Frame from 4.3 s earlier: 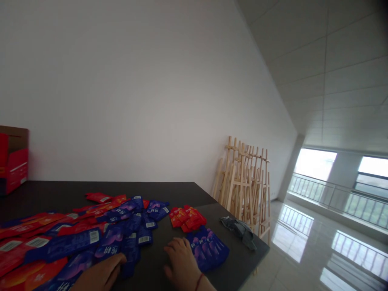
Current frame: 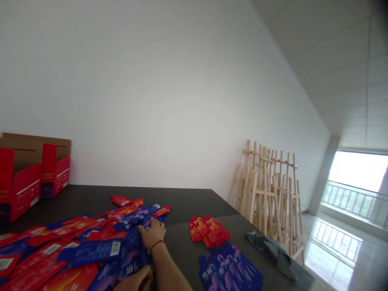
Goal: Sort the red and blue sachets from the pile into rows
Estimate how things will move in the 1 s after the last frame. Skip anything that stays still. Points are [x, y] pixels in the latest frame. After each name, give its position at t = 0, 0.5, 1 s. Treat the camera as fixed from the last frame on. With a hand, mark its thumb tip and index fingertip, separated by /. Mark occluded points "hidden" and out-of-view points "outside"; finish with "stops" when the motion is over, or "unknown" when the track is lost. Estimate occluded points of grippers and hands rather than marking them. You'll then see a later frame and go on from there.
right hand: [139, 228]/[151, 219] [130, 228]/[139, 221] [109, 228]/[120, 219]

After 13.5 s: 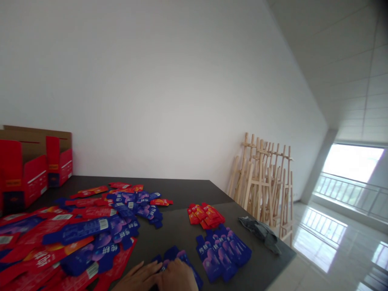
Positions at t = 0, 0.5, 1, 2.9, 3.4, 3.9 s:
blue sachet: [124, 234] [124, 232] [157, 269] hidden hidden hidden
blue sachet with barcode: [80, 231] [80, 231] [80, 231] [151, 278] hidden hidden
right hand: [160, 268]/[162, 272] [116, 247]/[125, 236] [149, 233]/[144, 232] unknown

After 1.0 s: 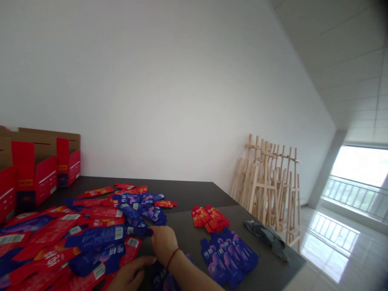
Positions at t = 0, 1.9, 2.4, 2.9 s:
blue sachet with barcode: [97, 237] [156, 282] hidden hidden
left hand: [147, 267]/[155, 262] outside/[159, 273] unknown

